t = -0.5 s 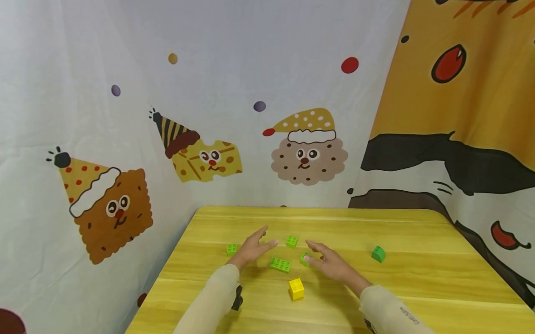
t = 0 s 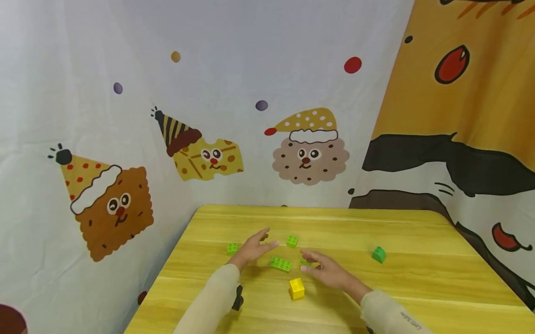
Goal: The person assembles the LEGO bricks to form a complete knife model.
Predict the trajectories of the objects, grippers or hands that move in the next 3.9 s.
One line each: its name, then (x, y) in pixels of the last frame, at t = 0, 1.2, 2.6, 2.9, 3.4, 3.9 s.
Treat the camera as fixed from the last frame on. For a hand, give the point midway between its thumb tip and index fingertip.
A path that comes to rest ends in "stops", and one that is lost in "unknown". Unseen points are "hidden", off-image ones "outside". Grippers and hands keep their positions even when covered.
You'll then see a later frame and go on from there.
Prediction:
yellow square brick: (297, 289) (297, 288) (307, 268) stops
left hand: (275, 236) (277, 246) (277, 255) (278, 260) (278, 265) (279, 268)
right hand: (303, 259) (298, 284) (310, 271) stops

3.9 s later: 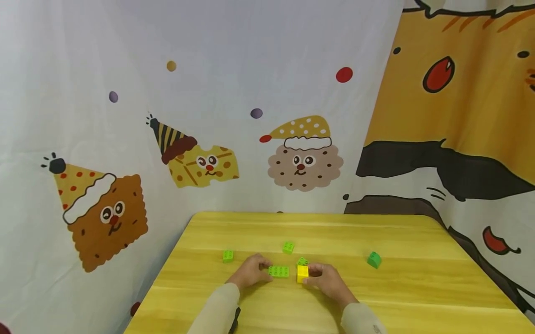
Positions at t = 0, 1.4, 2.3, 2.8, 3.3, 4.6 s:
long lime green brick: (279, 272) (278, 263) (291, 257) (297, 260) (301, 267) (302, 267)
left hand: (275, 274) (274, 266) (286, 258) (294, 263) (297, 269) (298, 270)

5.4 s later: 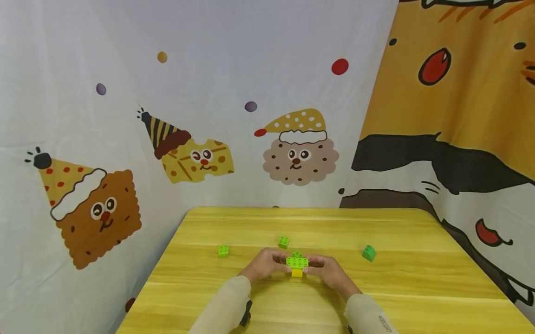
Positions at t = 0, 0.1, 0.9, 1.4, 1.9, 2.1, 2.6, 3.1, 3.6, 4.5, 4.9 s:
left hand: (294, 266) (294, 266) (293, 266) (293, 266) (289, 264) (284, 259) (268, 245) (245, 235) (226, 238) (223, 251) (223, 252)

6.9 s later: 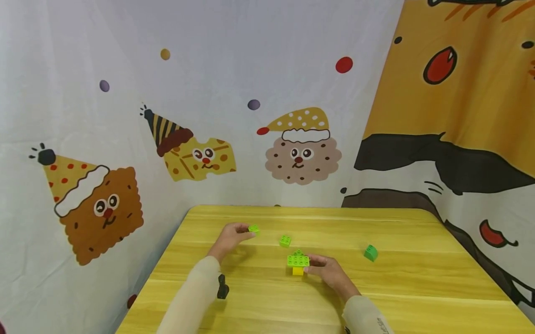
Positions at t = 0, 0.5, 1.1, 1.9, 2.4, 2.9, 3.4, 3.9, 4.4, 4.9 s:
small lime green square brick: (254, 229) (266, 227) (282, 233) (294, 247) (296, 253) stops
left hand: (254, 231) (267, 230) (283, 237) (295, 250) (298, 256) stops

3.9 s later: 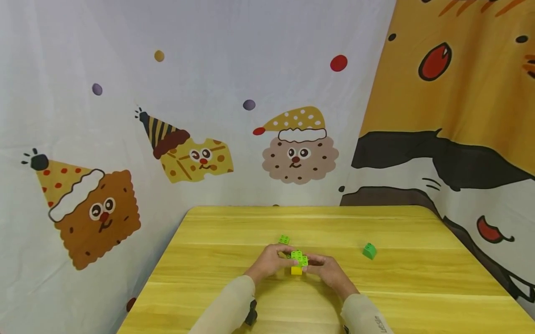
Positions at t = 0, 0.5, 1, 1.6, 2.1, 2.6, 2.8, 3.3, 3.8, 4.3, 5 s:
left hand: (300, 259) (300, 259) (298, 256) (280, 241) (280, 240) (284, 239) (284, 240) (285, 242) (284, 244) (282, 241) (280, 238)

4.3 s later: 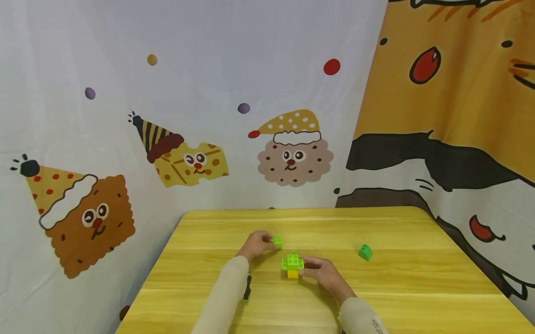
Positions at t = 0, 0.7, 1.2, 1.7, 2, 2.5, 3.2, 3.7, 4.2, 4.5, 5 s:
small lime green square brick: (277, 241) (276, 238) (281, 240) (288, 243) (289, 248) (291, 253) stops
left hand: (278, 244) (276, 241) (283, 243) (289, 246) (290, 251) (292, 256) (293, 257) stops

